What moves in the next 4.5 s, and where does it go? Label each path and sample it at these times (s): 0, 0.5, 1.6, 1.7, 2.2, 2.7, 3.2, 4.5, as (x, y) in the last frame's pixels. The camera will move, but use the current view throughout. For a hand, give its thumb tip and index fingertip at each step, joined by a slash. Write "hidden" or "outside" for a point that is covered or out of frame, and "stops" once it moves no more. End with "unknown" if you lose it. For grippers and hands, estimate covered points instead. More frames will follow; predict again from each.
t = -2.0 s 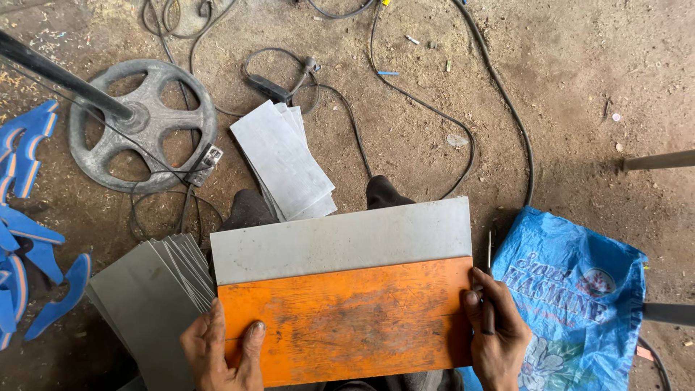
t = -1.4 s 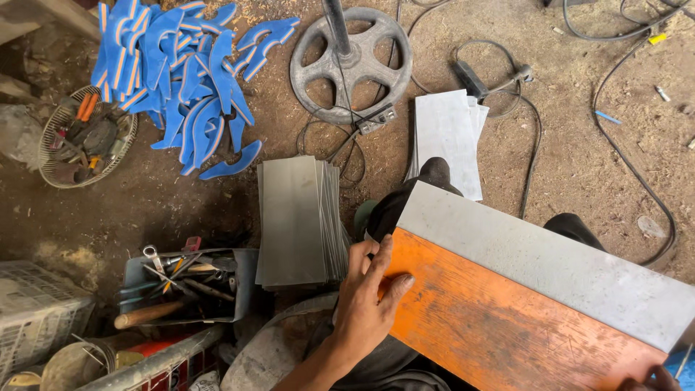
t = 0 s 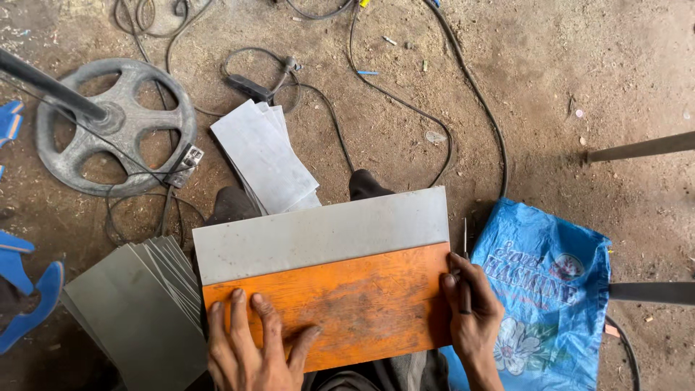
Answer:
orange rectangular template board: (329, 307) (329, 307) (343, 312) (342, 316) (340, 320) (337, 312) (338, 313) (334, 350)
dark-handled metal scriber: (465, 277) (464, 276) (289, 257) (286, 257) (310, 268) (477, 252) (505, 250) (362, 195)
gray rectangular sheet: (323, 237) (323, 238) (368, 213) (369, 214) (368, 216) (333, 230) (332, 229) (127, 322)
left hand: (311, 332)/(262, 294) (317, 336)/(262, 295) (312, 314)/(291, 280) (310, 314)/(290, 281) (318, 314)/(286, 282) (323, 325)/(289, 284) (323, 325)/(289, 284) (71, 338)/(60, 339)
right hand: (447, 278)/(452, 259) (445, 281)/(452, 261) (273, 269)/(274, 257) (269, 270)/(270, 258) (299, 277)/(298, 267) (457, 252)/(458, 248) (476, 244)/(476, 235) (342, 196)/(342, 188)

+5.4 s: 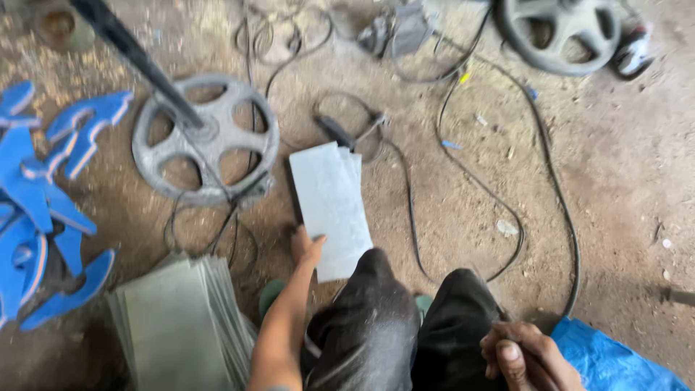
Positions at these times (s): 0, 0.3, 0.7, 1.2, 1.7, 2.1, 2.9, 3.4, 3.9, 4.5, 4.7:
dark-handled metal scriber: (519, 322) (531, 320) outside outside outside outside outside outside outside outside outside
gray rectangular sheet: (330, 211) (316, 188) (431, 283) outside (323, 367) (473, 286) (487, 306) (482, 305) (465, 306) (479, 302) (480, 302)
left hand: (333, 224)/(308, 212) (316, 236)/(317, 213) outside outside/(148, 343) (245, 345)/(243, 310) (457, 369)/(418, 303) (456, 382)/(430, 324) (455, 378)/(431, 322) (442, 376)/(417, 321) (452, 371)/(427, 318) (451, 370)/(427, 318)
right hand: (505, 339)/(501, 326) (509, 335)/(504, 314) (485, 366)/(482, 322) outside outside outside outside outside outside outside/(540, 388) outside/(539, 389)

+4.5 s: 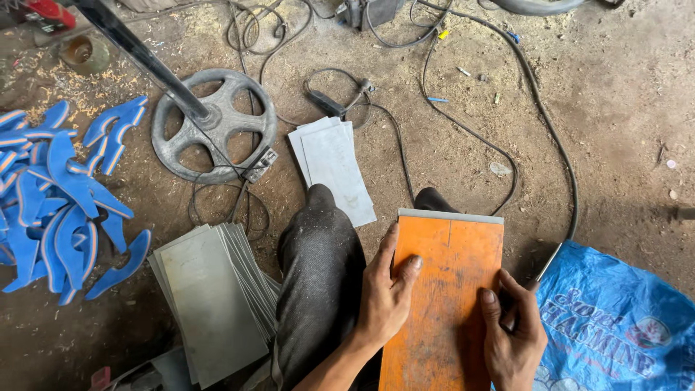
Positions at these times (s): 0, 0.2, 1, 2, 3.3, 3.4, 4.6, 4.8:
orange rectangular template board: (442, 315) (443, 316) (445, 321) (445, 319) (463, 231) (461, 254) (452, 321) (459, 321)
dark-handled metal scriber: (532, 288) (532, 287) (609, 295) (517, 222) hidden hidden (536, 265) (539, 265)
gray rectangular sheet: (451, 215) (451, 215) (449, 219) (443, 219) (495, 147) (517, 223) (459, 218) (465, 219)
left hand: (417, 259)/(396, 224) (416, 259)/(397, 224) (413, 264)/(394, 227) (419, 265)/(400, 226) (380, 187)/(356, 178) (392, 194)/(371, 174) (421, 277)/(393, 238) (430, 276)/(401, 235)
right hand: (484, 296)/(506, 276) (485, 296)/(505, 277) (584, 266)/(586, 240) (491, 220)/(496, 217) (600, 320)/(594, 295) (607, 317)/(593, 292) (498, 276)/(522, 254) (504, 276)/(527, 255)

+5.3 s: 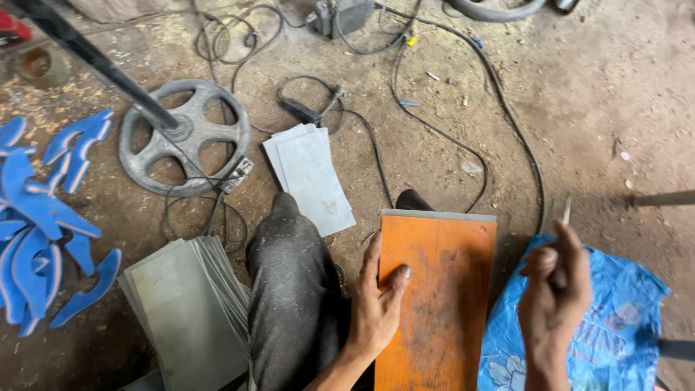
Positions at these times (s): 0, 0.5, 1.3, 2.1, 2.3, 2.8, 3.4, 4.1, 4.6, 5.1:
orange rectangular template board: (434, 315) (432, 317) (433, 317) (433, 316) (433, 316) (432, 316) (390, 282) (371, 306) (366, 318) (369, 316)
dark-handled metal scriber: (561, 244) (509, 219) (499, 215) (498, 210) (497, 210) (488, 201) (537, 210) (509, 281) (514, 294) (515, 288)
gray rectangular sheet: (439, 215) (430, 215) (428, 216) (427, 216) (428, 215) (425, 215) (503, 183) (378, 233) (373, 243) (372, 243)
left hand: (407, 269)/(379, 232) (406, 273)/(379, 236) (407, 273)/(381, 238) (406, 273)/(380, 238) (407, 273)/(381, 237) (406, 271)/(381, 235) (448, 213)/(461, 177) (291, 286)/(259, 263) (278, 296)/(253, 276) (281, 298)/(254, 279)
right hand: (531, 245)/(545, 222) (484, 211)/(487, 210) (474, 211)/(478, 212) (472, 205)/(477, 208) (472, 205)/(476, 207) (466, 196)/(472, 197) (494, 209)/(500, 197) (477, 284)/(494, 266) (482, 304)/(492, 290) (484, 303)/(495, 287)

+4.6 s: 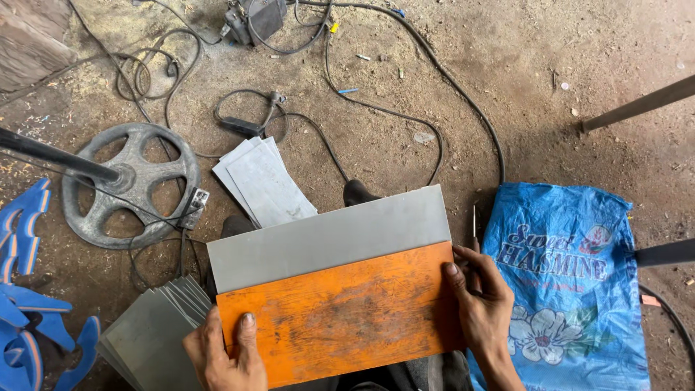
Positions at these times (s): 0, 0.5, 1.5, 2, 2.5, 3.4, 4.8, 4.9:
orange rectangular template board: (341, 315) (345, 315) (347, 315) (382, 297) (389, 285) (360, 312) (364, 306) (360, 303)
dark-handled metal scriber: (476, 250) (476, 244) (479, 242) hidden hidden hidden (415, 244) (361, 251)
gray rectangular sheet: (330, 240) (330, 240) (333, 240) (364, 229) (368, 225) (342, 233) (340, 230) (332, 227)
left hand: (250, 320)/(221, 307) (254, 320)/(224, 310) (255, 321)/(226, 311) (260, 308)/(232, 298) (260, 308)/(234, 297) (256, 316)/(221, 307) (324, 305)/(272, 282) (324, 303)/(272, 281)
right hand: (449, 269)/(456, 252) (451, 267)/(458, 249) (454, 266)/(459, 247) (468, 252)/(472, 243) (456, 224)/(459, 217) (464, 253)/(468, 241) (399, 237)/(406, 232) (343, 250)/(351, 242)

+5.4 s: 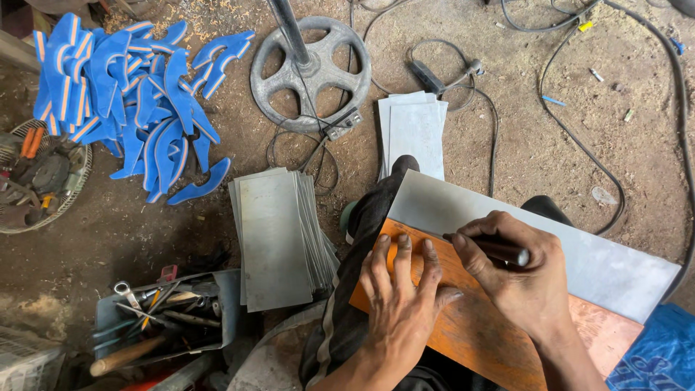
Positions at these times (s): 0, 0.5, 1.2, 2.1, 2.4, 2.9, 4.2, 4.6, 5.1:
orange rectangular template board: (483, 320) (483, 323) (441, 312) (472, 368) (461, 342) stops
dark-handled metal scriber: (483, 247) (481, 250) outside (626, 249) (538, 230) (554, 245) (572, 244) (572, 228) hidden
gray rectangular sheet: (543, 241) (550, 249) (498, 244) (524, 263) (437, 160) (274, 238) (275, 225) stops
gray rectangular sheet: (416, 139) (416, 139) (416, 139) (416, 139) (416, 139) (416, 139) (415, 151) (419, 142) (537, 175)
left hand: (457, 295)/(430, 247) (458, 294)/(431, 246) (456, 306)/(430, 254) (447, 312)/(435, 284) (352, 180)/(351, 161) (249, 220)/(234, 213) (416, 180)/(380, 155) (416, 160)/(402, 144) (490, 281)/(481, 245)
right hand: (458, 244)/(464, 239) (455, 250)/(462, 243) outside (583, 236)/(582, 219) (510, 215)/(514, 203) (530, 234)/(530, 227) (581, 274)/(569, 258) (555, 249)/(549, 233) (563, 227)/(569, 192)

